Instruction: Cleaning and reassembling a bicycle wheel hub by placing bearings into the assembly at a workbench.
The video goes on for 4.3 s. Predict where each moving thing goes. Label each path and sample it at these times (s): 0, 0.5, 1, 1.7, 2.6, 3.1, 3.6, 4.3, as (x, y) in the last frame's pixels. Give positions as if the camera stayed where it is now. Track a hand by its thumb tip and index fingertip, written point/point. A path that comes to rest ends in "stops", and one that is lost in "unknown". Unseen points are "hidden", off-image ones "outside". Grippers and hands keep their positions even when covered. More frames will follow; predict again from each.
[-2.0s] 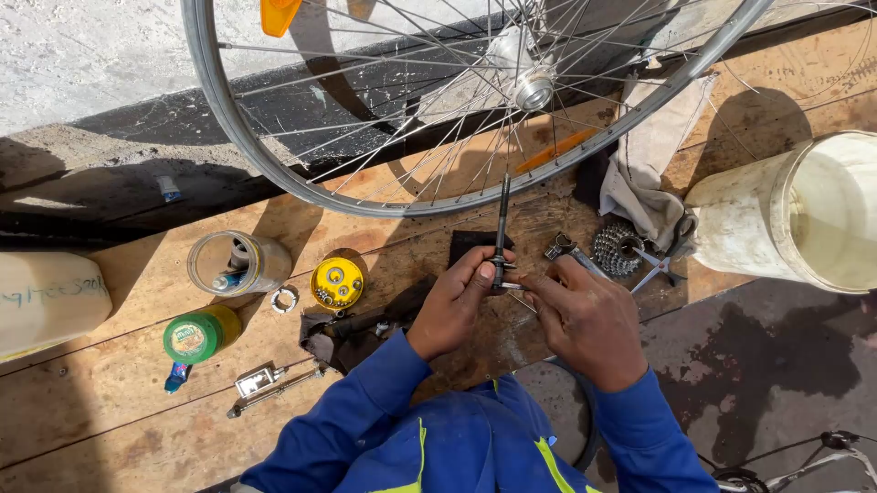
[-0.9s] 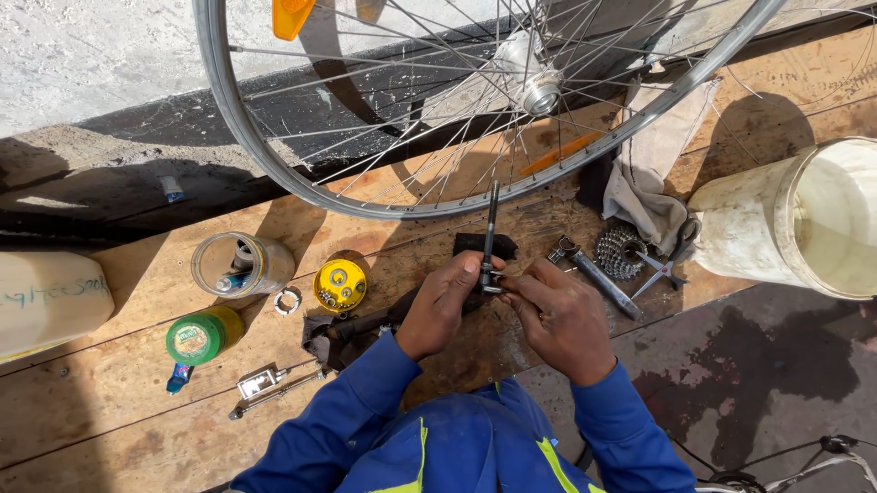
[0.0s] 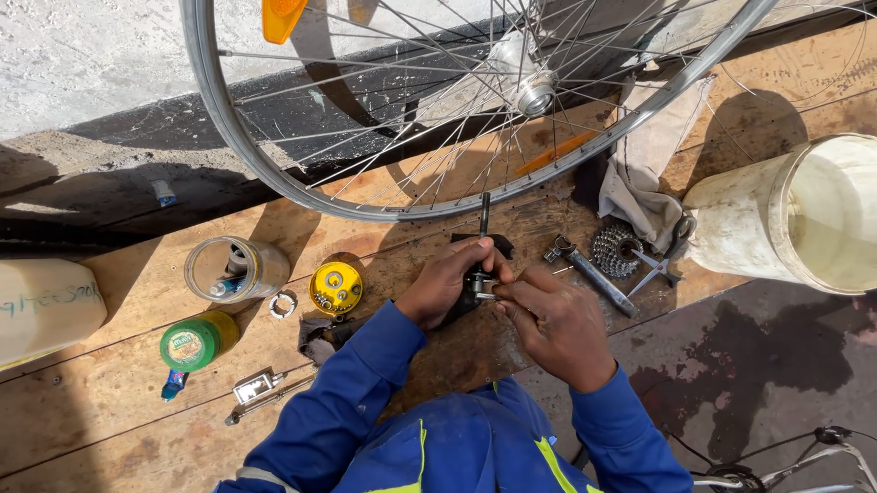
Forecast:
silver open-end wrench: (489, 296) (493, 300) (515, 318) (498, 313) (491, 291) (489, 289) (499, 298) (490, 288)
left hand: (490, 240)/(493, 271) (487, 241)/(490, 272) (481, 232)/(491, 262) (482, 220)/(489, 263) (485, 221)/(483, 262) (489, 222)/(488, 266) (500, 232)/(496, 276) (483, 219)/(476, 266)
right hand: (500, 300)/(497, 298) (493, 310)/(499, 298) (496, 302)/(501, 308) (485, 291)/(478, 301) (495, 291)/(497, 289) (492, 291)/(491, 287) (506, 304)/(511, 300) (494, 295)/(499, 292)

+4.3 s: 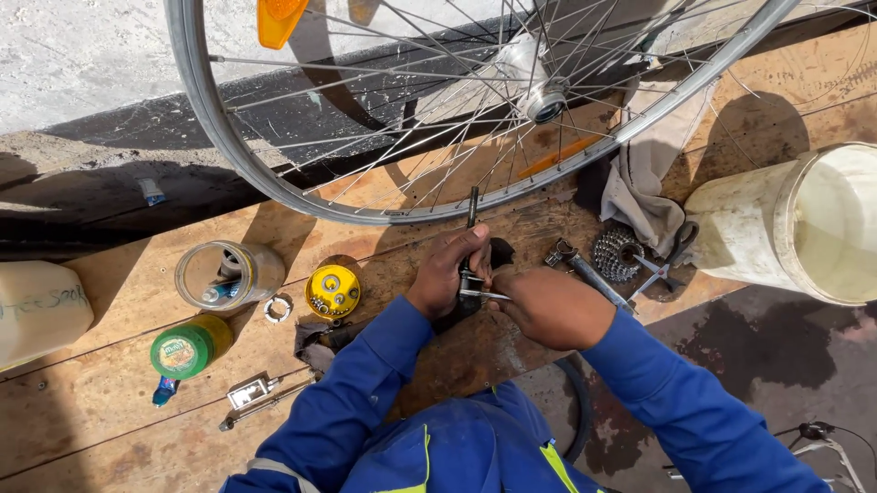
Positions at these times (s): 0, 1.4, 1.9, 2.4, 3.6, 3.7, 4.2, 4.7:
silver open-end wrench: (491, 294) (464, 302) (534, 352) (564, 308) (513, 274) stops
flat cone wrench with dark red handle: hidden hidden (526, 320) (541, 299) (535, 260) stops
black cloth: (493, 256) (493, 256) (493, 256) (493, 256) (493, 256) (493, 256) (490, 316) (494, 292)
left hand: (485, 225)/(477, 272) (476, 234)/(465, 278) (482, 243)/(484, 286) (458, 236)/(475, 278) (480, 274)/(487, 276) (482, 275)/(486, 287) (484, 286)/(478, 288) (492, 281)/(493, 275)
right hand: (495, 302)/(500, 298) (469, 306)/(491, 315) (534, 347)/(552, 365) (549, 316)/(559, 316) (523, 281)/(521, 270) (516, 278)/(528, 311) (597, 276)/(532, 270) (654, 286)/(571, 241)

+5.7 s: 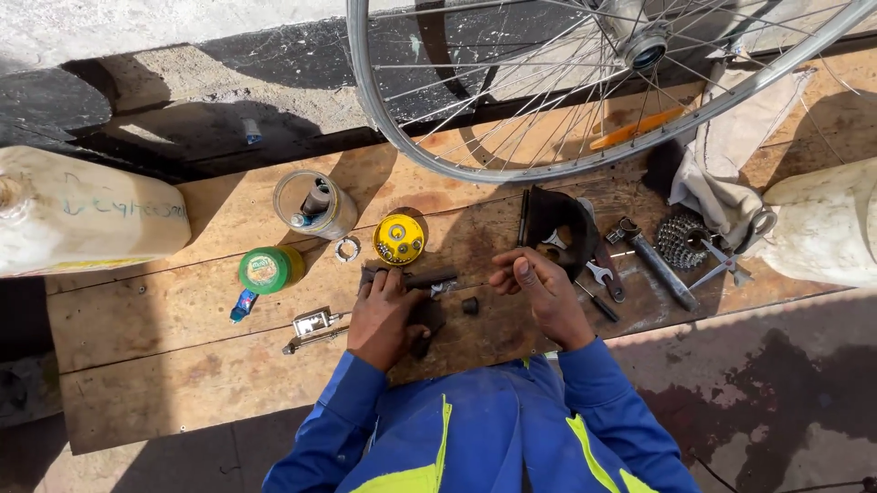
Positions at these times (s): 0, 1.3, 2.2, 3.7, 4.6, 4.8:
dark grey-brown rag: (419, 320) (567, 290) (519, 258) (513, 263) (502, 229) (496, 248)
left hand: (426, 331)/(420, 301) (461, 248)/(484, 259) (501, 220)/(541, 231) (494, 206)/(528, 224) (490, 207)/(505, 241) (488, 207)/(512, 219)
right hand: (525, 256)/(495, 260) (665, 281)/(650, 307) (694, 257)/(592, 171) (492, 319)/(509, 234) (511, 359)/(501, 254) (553, 322)/(514, 254)

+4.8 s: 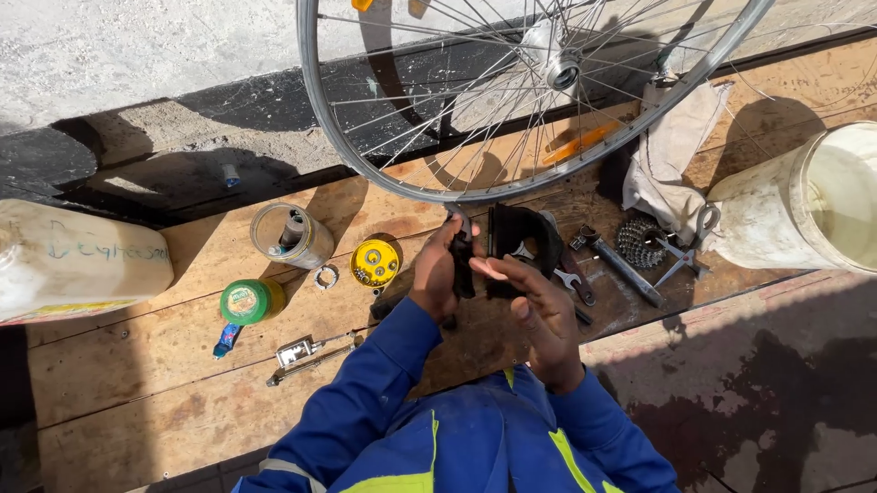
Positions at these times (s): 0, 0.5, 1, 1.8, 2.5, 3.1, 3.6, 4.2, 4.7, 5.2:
dark grey-brown rag: (463, 260) (523, 230) (533, 228) (510, 265) (505, 284) (468, 317) (330, 372) (344, 425) outside (390, 456)
left hand: (453, 223)/(476, 232) (507, 247)/(548, 249) (440, 211)/(516, 178) (442, 222)/(503, 210) (491, 230)/(509, 270) (473, 254)/(492, 277) (332, 302)/(354, 338) (343, 403)/(383, 389) outside (338, 414)/(338, 414)
right hand: (508, 312)/(471, 258) (521, 211)/(508, 247) (565, 220)/(552, 188) (521, 252)/(499, 252) (615, 312)/(524, 263) (520, 403)/(469, 321) outside/(328, 359) (336, 430)/(331, 400) outside (395, 416)/(395, 411)

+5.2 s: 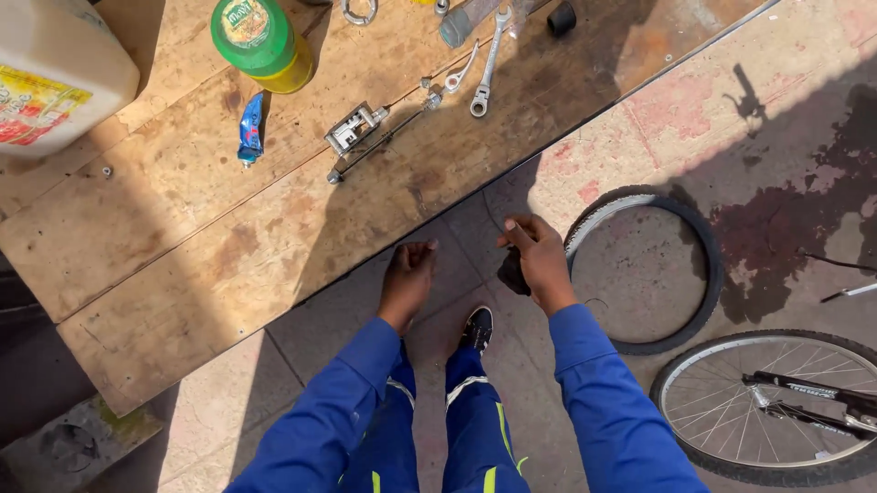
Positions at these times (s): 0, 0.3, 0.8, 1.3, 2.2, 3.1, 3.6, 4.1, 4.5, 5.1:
dark grey-brown rag: (514, 270) (514, 188) (507, 186) (543, 282) (728, 244) (815, 5) (756, 47) (820, 48) outside outside
round red lid: hidden hidden hidden (487, 230) (687, 112) outside outside outside outside outside
red grease tub: hidden hidden hidden (487, 239) (661, 135) outside outside stops
left hand: (434, 242)/(431, 250) (431, 205)/(428, 210) (435, 199)/(433, 198) (450, 251)/(434, 245) (615, 160)/(550, 150) outside outside unknown
right hand: (508, 220)/(503, 221) (512, 159)/(506, 167) (505, 169)/(507, 175) (532, 238)/(537, 239) (816, 144)/(808, 160) outside outside outside outside outside

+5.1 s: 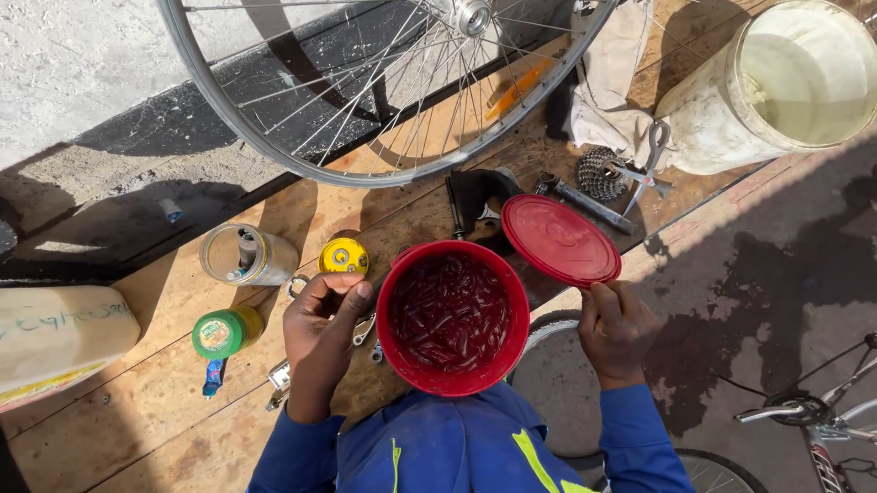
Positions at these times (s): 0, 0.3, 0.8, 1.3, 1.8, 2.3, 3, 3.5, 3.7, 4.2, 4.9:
dark grey-brown rag: (628, 329) (610, 321) (583, 310) (432, 284) (426, 219) (418, 217) stops
round red lid: (560, 240) (552, 232) (539, 228) stops
left hand: (370, 283)/(363, 277) (374, 280)/(369, 277) (354, 275)/(366, 282) (387, 224)/(420, 225) (391, 196)/(417, 191) (362, 257)/(390, 253) (364, 250)/(392, 253) (388, 167)/(396, 163) (443, 116)/(419, 59) (442, 77)/(416, 39) (422, 63)/(430, 52)
right hand: (583, 283)/(593, 292) (566, 288)/(565, 301) (604, 259)/(600, 262) (426, 312)/(405, 276) (460, 323)/(465, 279) (400, 317)/(405, 281) (420, 313)/(401, 301) (519, 194)/(511, 130) (514, 116)/(522, 39) (486, 89)/(491, 20) (508, 67)/outside

